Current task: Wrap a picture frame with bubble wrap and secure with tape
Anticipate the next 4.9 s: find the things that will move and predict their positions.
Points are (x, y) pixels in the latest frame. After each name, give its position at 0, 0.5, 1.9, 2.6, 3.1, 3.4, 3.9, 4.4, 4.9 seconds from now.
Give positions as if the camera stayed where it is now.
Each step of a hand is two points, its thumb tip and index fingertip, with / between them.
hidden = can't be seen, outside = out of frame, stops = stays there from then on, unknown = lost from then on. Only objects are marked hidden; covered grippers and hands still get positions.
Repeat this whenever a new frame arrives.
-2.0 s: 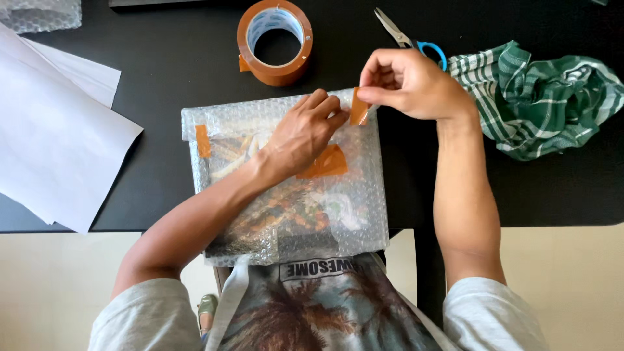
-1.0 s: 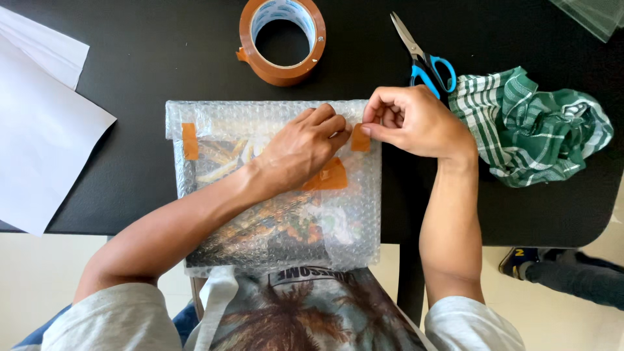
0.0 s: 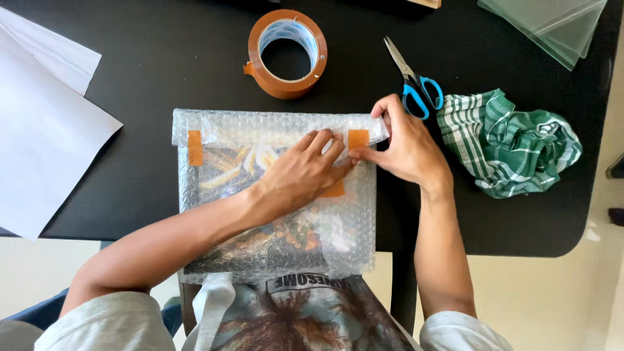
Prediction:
bubble-wrapped picture frame: (277, 195) (277, 196) (280, 190) (283, 92) (297, 103) (325, 151) (326, 183) (331, 165) (323, 151)
piece of brown tape: (358, 142) (358, 147) (353, 126) (106, 81) (123, 130) (172, 229) (202, 259) (211, 247) (213, 237)
left hand: (337, 166)/(350, 156) (330, 147)/(336, 146) (291, 159)/(276, 113) (214, 130)/(216, 123) (239, 157)/(245, 113) (284, 227)/(284, 193) (330, 144)/(305, 91) (316, 75)/(290, 91) (350, 67)/(293, 68)
right hand: (352, 151)/(377, 120) (360, 133)/(384, 113) (364, 198)/(382, 178) (413, 140)/(441, 105) (422, 141)/(442, 107) (446, 133)/(458, 122) (418, 146)/(425, 134) (397, 118)/(406, 104) (393, 84)/(410, 101)

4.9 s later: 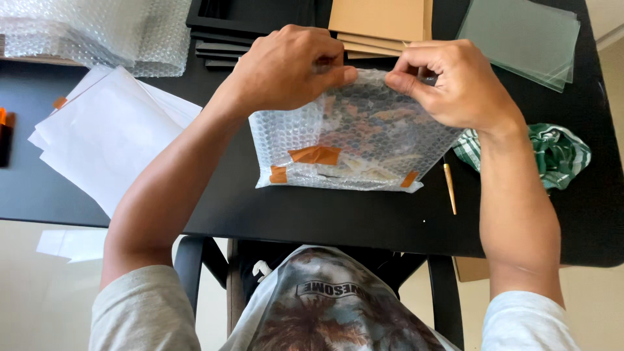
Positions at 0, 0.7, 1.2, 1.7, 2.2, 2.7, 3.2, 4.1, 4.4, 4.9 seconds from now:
bubble-wrapped picture frame: (346, 129) (350, 148) (357, 144) (351, 142) (346, 142) (345, 195) (347, 199) (349, 197) stops
roll of brown packing tape: (323, 81) (323, 81) (323, 81) (323, 81) (323, 81) (323, 81) (323, 81) (322, 77) (328, 70) (336, 62)
piece of brown tape: (278, 175) (282, 189) (286, 190) (284, 191) (288, 197) (287, 245) (289, 240) stops
left hand: (356, 70)/(325, 79) (359, 102)/(323, 107) (329, 90)/(306, 97) (310, 84)/(300, 90) (312, 74)/(300, 80) (308, 135)/(294, 140) (302, 116)/(296, 98) (300, 113)/(296, 108) (304, 107)/(300, 103) (319, 99)/(313, 97)
right hand: (385, 80)/(398, 91) (398, 114)/(405, 119) (348, 98)/(353, 85) (334, 84)/(353, 90) (336, 77)/(353, 86) (323, 135)/(333, 142) (328, 134)/(332, 138) (328, 135)/(337, 137) (329, 134)/(341, 136) (334, 122)/(354, 123)

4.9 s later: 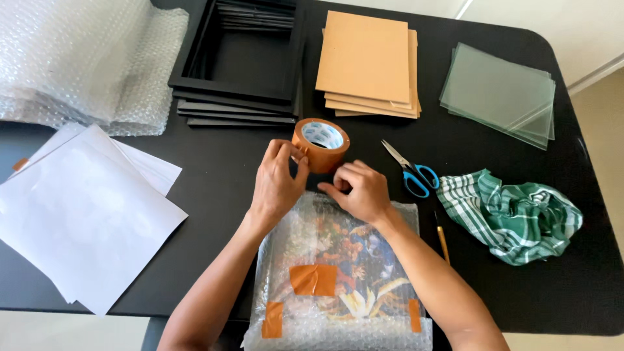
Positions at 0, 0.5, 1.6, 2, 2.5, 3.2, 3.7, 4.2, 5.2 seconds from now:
roll of brown packing tape: (321, 145) (336, 175) (344, 169) (351, 166) (344, 168) stops
blue-handled scissors: (409, 169) (409, 169) (409, 169) (409, 169) (407, 167) (410, 133) (405, 137) (383, 145) (366, 162)
left hand: (304, 165)/(298, 164) (311, 178)/(306, 178) (318, 175)/(312, 176) (313, 179)/(309, 176) (311, 178)/(304, 173) stops
right hand: (321, 187)/(341, 188) (314, 195)/(324, 159) (317, 184)/(336, 138) (331, 189)/(346, 145) (415, 182)/(417, 172) (416, 150)/(422, 123) (415, 149)/(410, 128) (387, 161)/(390, 141) (380, 172)/(381, 146)

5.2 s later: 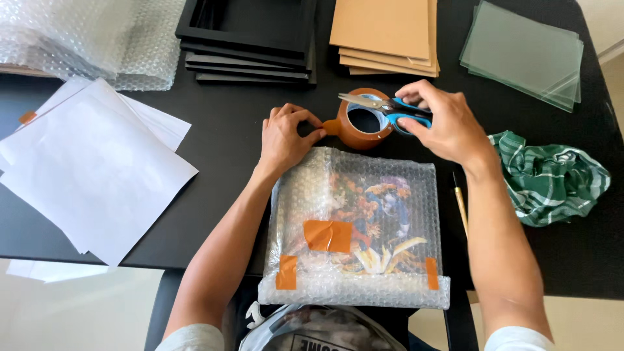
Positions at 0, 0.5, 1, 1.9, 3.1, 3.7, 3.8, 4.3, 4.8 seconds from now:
bubble-wrapped picture frame: (355, 229) (355, 229) (355, 229) (355, 229) (354, 227) (355, 227) (357, 227) (369, 213) (396, 173)
blue-handled scissors: (388, 108) (353, 110) (340, 119) (433, 82) (434, 124) (434, 124) (434, 124) (434, 124) hidden
piece of brown tape: (287, 272) (287, 272) (287, 272) (287, 272) (287, 272) (287, 272) (287, 272) (286, 267) (296, 227)
piece of brown tape: (330, 127) (324, 125) (323, 126) (303, 103) (357, 97) (313, 106) (319, 102) (360, 65) (397, 19)
left hand: (321, 134)/(318, 129) (316, 126)/(314, 121) (316, 125)/(314, 122) (306, 112)/(299, 109) (314, 160)/(298, 147) (308, 147)/(300, 150) (308, 144)/(301, 147) (329, 141)/(319, 151) (335, 104)/(331, 105)
right hand: (401, 121)/(404, 91) (375, 114)/(361, 94) (357, 98)/(350, 108) (418, 113)/(439, 87) (359, 139)/(363, 103) (316, 166)/(311, 109) (320, 163)/(318, 104) (347, 152)/(364, 65) (366, 129)/(408, 1)

